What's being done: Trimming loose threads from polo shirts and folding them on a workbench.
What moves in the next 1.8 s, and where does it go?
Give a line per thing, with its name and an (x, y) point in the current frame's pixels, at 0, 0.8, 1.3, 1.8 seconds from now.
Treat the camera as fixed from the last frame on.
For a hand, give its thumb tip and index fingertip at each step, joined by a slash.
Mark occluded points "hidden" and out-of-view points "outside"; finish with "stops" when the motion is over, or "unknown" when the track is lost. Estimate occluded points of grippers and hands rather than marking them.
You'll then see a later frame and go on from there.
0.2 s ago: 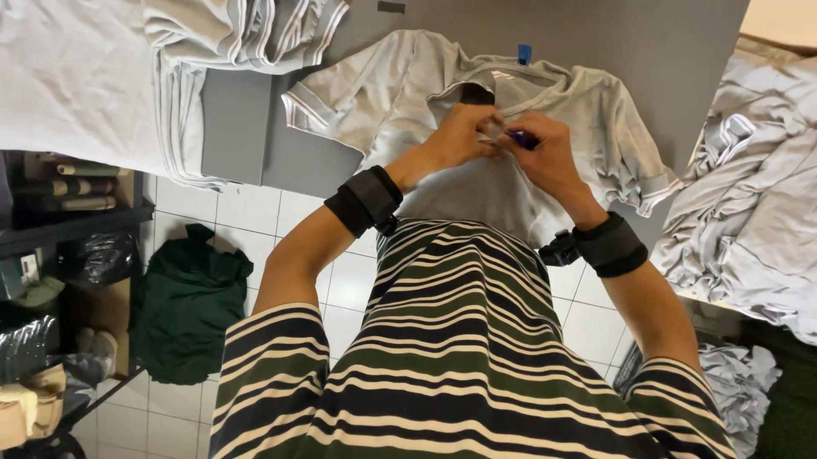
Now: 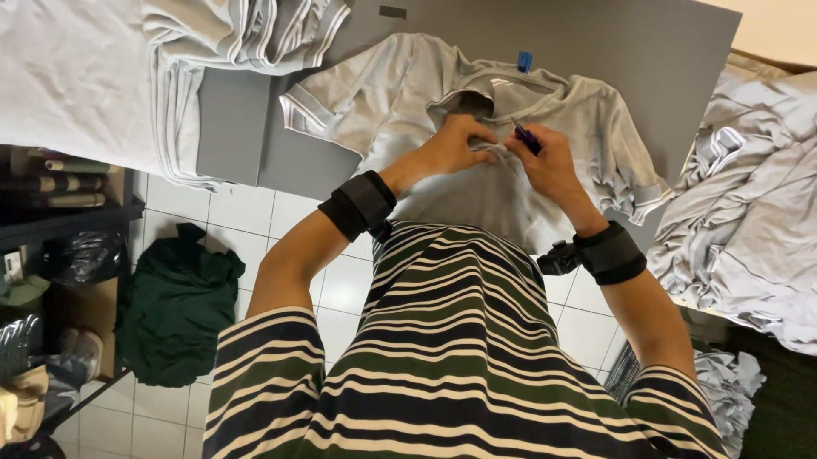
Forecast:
purple thread snips: (527, 139) (534, 145) (518, 163) (511, 161)
right hand: (507, 143)/(513, 143) (509, 147)/(512, 139) (510, 173)/(514, 154) (502, 169)/(507, 151)

